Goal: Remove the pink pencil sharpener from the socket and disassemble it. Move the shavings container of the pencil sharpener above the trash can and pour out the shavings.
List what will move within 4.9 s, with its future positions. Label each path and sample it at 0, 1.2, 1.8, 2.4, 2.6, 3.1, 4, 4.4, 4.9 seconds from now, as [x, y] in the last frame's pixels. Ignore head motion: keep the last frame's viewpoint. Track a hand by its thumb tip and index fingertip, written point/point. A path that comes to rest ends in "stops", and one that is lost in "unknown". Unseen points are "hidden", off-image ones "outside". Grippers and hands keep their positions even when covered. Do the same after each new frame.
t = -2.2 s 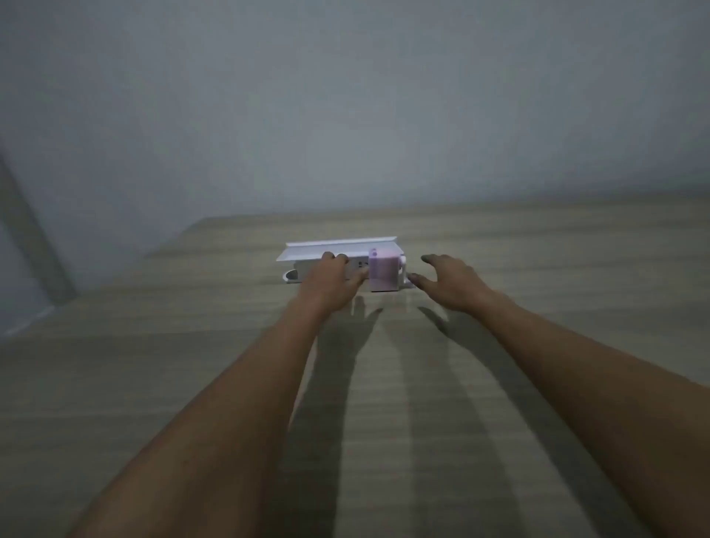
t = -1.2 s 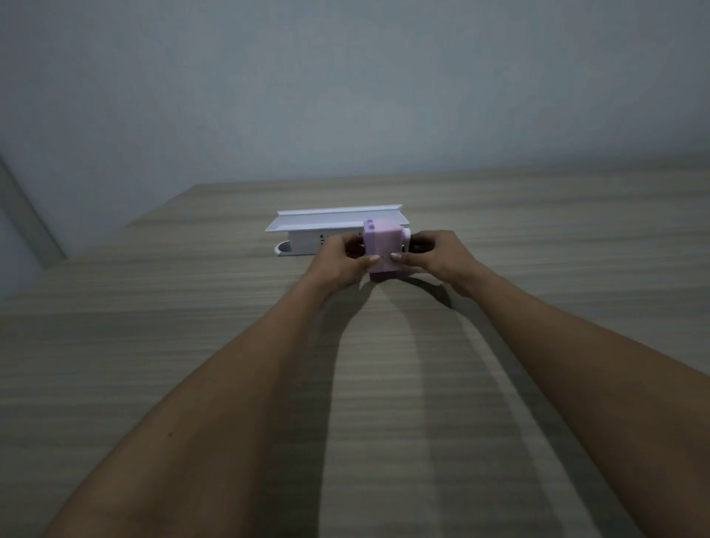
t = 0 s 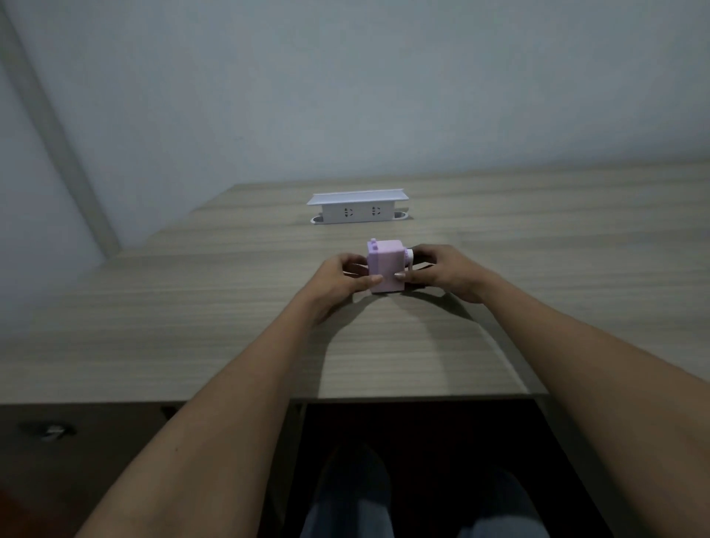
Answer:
translucent pink shavings container: hidden [346, 280] [348, 230] [556, 246] [687, 263] outside outside outside outside
left hand: [380, 280]/[369, 266] [338, 293]/[329, 271] [340, 245]/[331, 223] [543, 263]/[527, 236] [668, 284]/[639, 251] outside outside outside outside
right hand: [401, 280]/[398, 264] [401, 284]/[398, 265] [406, 242]/[412, 214] [591, 265]/[581, 240] outside/[699, 259] outside outside outside outside

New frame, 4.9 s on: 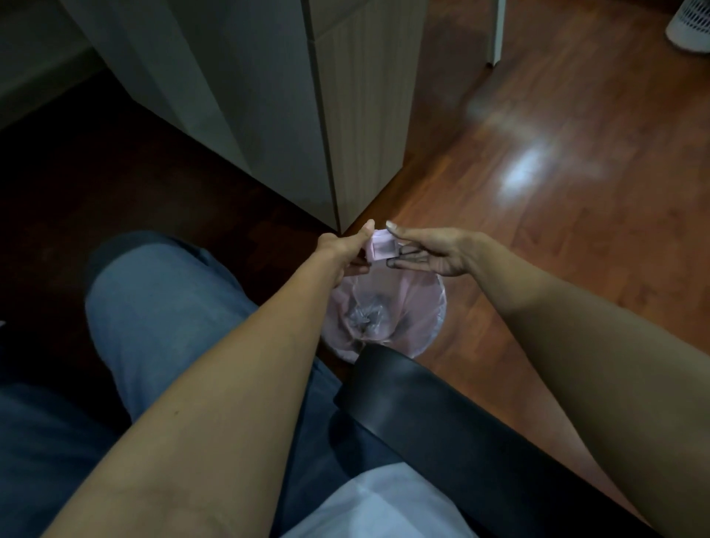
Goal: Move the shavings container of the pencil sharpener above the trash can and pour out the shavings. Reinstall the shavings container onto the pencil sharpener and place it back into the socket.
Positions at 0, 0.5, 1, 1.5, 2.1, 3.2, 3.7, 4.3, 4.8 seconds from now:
translucent pink shavings container: [383, 245] [381, 240] [370, 201] [341, 15] outside hidden outside outside outside
left hand: [376, 222]/[362, 247] [376, 222]/[363, 242] [370, 221]/[349, 195] [340, 46]/[310, 1] outside unknown
right hand: [384, 227]/[383, 244] [383, 223]/[389, 243] [388, 217]/[379, 198] [366, 60]/[351, 10] outside outside outside outside outside

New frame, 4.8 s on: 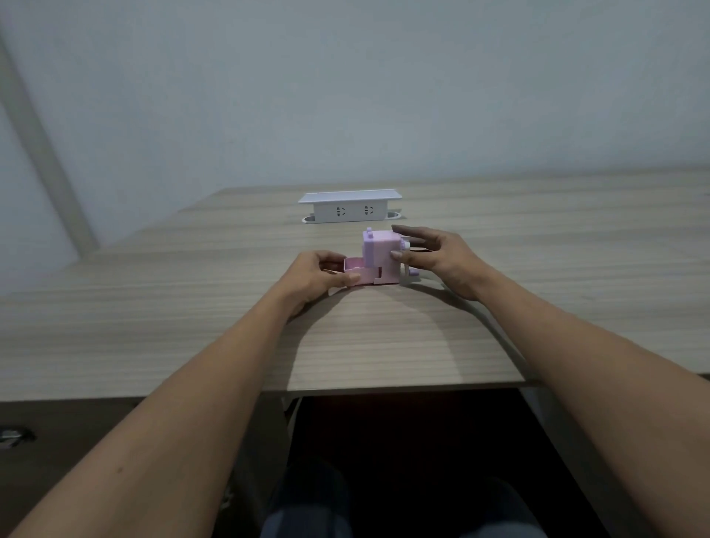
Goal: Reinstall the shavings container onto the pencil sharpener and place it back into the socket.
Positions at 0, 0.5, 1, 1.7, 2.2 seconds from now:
pink pencil sharpener: [383, 256] [382, 255] [385, 222] [386, 208] [385, 207]
left hand: [357, 281]/[349, 266] [378, 274]/[371, 261] [380, 241]/[375, 229] [382, 221]/[378, 212] [381, 225]/[371, 212]
right hand: [397, 259]/[394, 231] [393, 260]/[393, 228] [396, 226]/[396, 206] [394, 212]/[397, 200] [393, 213]/[402, 204]

